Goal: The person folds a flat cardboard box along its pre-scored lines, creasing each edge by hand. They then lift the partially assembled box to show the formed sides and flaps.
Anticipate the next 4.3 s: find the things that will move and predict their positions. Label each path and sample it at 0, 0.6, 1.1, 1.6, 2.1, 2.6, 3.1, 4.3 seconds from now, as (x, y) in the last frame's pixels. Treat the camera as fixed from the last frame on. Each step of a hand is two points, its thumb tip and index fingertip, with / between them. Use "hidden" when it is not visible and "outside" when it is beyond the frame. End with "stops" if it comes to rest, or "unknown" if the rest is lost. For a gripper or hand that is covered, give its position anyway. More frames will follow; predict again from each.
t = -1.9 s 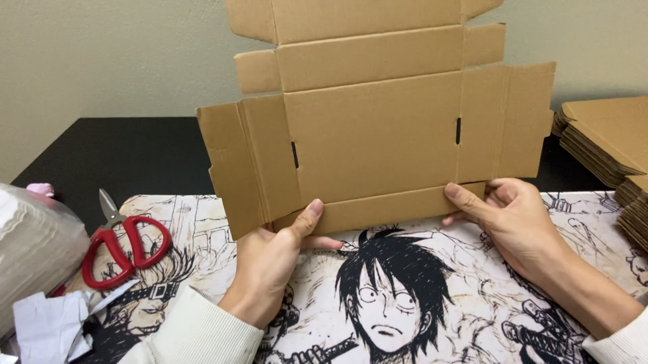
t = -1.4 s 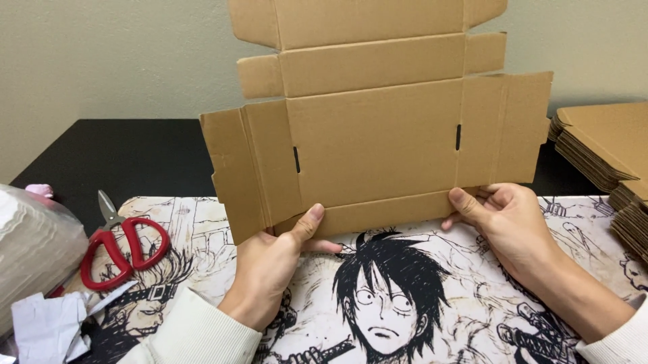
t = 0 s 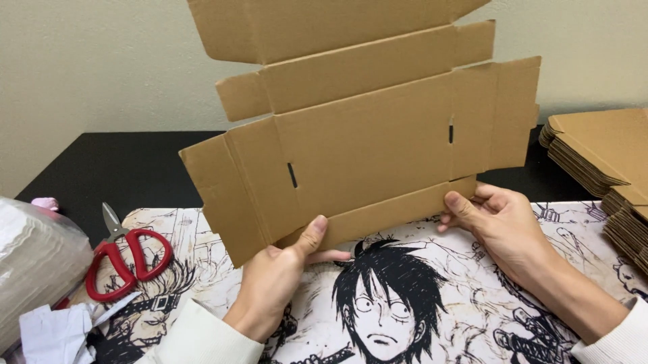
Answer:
left hand: (325, 214)/(342, 255) (344, 223)/(366, 259) (342, 221)/(364, 255) (334, 218)/(352, 237) (337, 221)/(354, 249) (336, 219)/(353, 268) (338, 220)/(350, 270) (337, 218)/(360, 254)
right hand: (450, 198)/(448, 204) (459, 188)/(452, 194) (460, 186)/(459, 189) (462, 184)/(456, 186) (463, 190)/(459, 191) (457, 196)/(457, 192) (460, 189)/(473, 196) (462, 187)/(456, 182)

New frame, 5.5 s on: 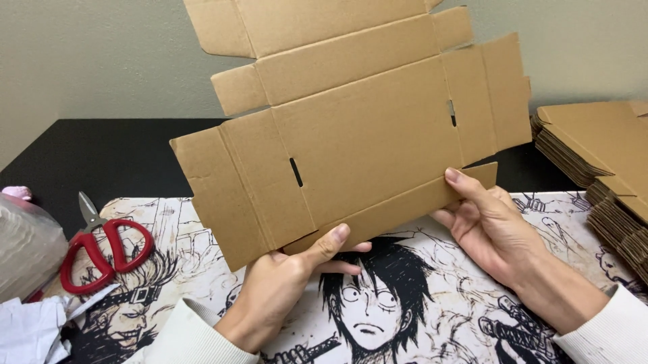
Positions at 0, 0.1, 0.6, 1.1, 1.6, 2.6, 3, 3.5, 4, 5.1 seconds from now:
flat brown cardboard box blank: (357, 81) (358, 81) (359, 80) (361, 75) (363, 78) (376, 75) (374, 84) (371, 94) (384, 87) (405, 65)
left hand: (347, 228)/(353, 219) (347, 226)/(354, 228) (351, 225)/(363, 237) (353, 222)/(365, 223) (355, 217)/(366, 223) (364, 221)/(376, 243) (363, 219)/(365, 275) (351, 211)/(371, 235) (343, 211)/(359, 216) (349, 208)/(353, 208)
right hand: (449, 175)/(447, 179) (451, 175)/(451, 184) (442, 181)/(441, 173) (429, 189)/(421, 192) (427, 188)/(415, 185) (416, 200)/(401, 194) (411, 205)/(410, 199) (406, 206)/(406, 201) (400, 206)/(393, 200) (411, 188)/(425, 169)

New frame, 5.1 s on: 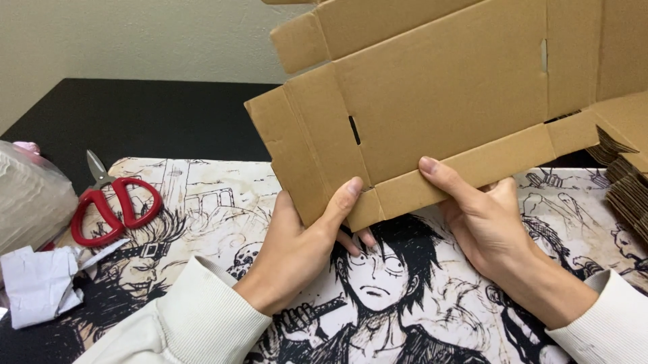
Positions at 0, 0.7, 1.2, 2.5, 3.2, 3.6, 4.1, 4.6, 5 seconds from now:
flat brown cardboard box blank: (430, 24) (418, 28) (433, 30) (366, 73) (316, 88) (315, 92) (315, 82) (302, 86) (300, 84)
left hand: (361, 181)/(364, 183) (384, 209)/(374, 202) (378, 205)/(379, 186) (354, 180)/(366, 170) (333, 163)/(324, 185) (338, 171)/(317, 174) (338, 168)/(320, 173) (330, 164)/(316, 164) (329, 165)/(321, 164)
right hand: (426, 164)/(442, 145) (411, 190)/(406, 171) (416, 181)/(414, 156) (448, 161)/(446, 154) (428, 164)/(416, 153) (430, 161)/(416, 153) (429, 161)/(415, 151) (447, 148)/(434, 165) (446, 146)/(430, 161)

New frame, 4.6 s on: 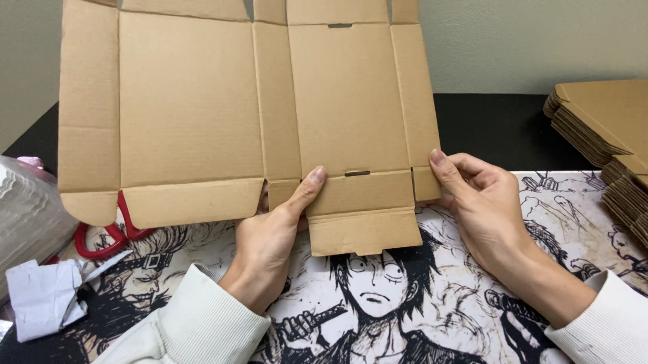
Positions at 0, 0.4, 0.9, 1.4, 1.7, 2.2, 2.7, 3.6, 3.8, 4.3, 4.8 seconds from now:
flat brown cardboard box blank: (295, 98) (292, 97) (286, 99) (288, 96) (294, 97) (290, 96) (288, 97) (307, 94) (311, 93) (308, 100) (320, 105)
left hand: (323, 174)/(310, 173) (321, 175)/(315, 173) (317, 172)/(311, 172) (318, 173)/(312, 172) (323, 175)/(319, 175) (322, 176)/(320, 176) (322, 175)/(318, 178) (339, 181)/(328, 192) (340, 188)/(348, 181) (348, 190)/(348, 184) (355, 199)/(371, 192)
right hand: (437, 155)/(426, 171) (437, 153)/(422, 168) (437, 155)/(426, 163) (427, 165)/(421, 167) (418, 172)/(403, 164) (430, 159)/(421, 168) (436, 156)/(425, 168) (417, 180)/(409, 174) (413, 183)/(408, 166) (405, 192)/(393, 175) (404, 196)/(403, 164)

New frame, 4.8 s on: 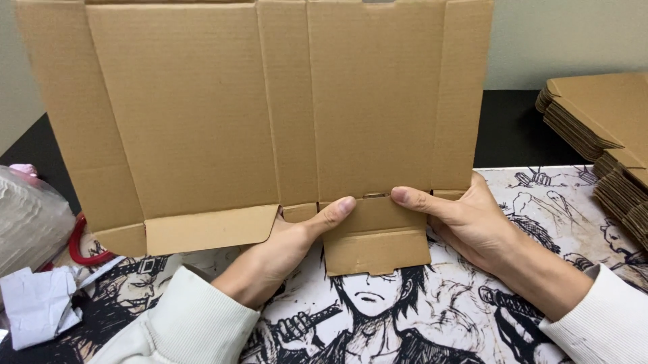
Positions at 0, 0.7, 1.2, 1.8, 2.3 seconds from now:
flat brown cardboard box blank: (313, 105) (302, 110) (302, 107) (295, 107) (300, 115)
left hand: (348, 198)/(365, 190) (352, 201)/(346, 178) (338, 190)/(353, 188) (332, 188)/(347, 182) (338, 195)/(353, 195)
right hand: (397, 194)/(397, 162) (394, 194)/(394, 168) (397, 188)/(395, 173) (403, 182)/(399, 177) (396, 195)/(391, 178)

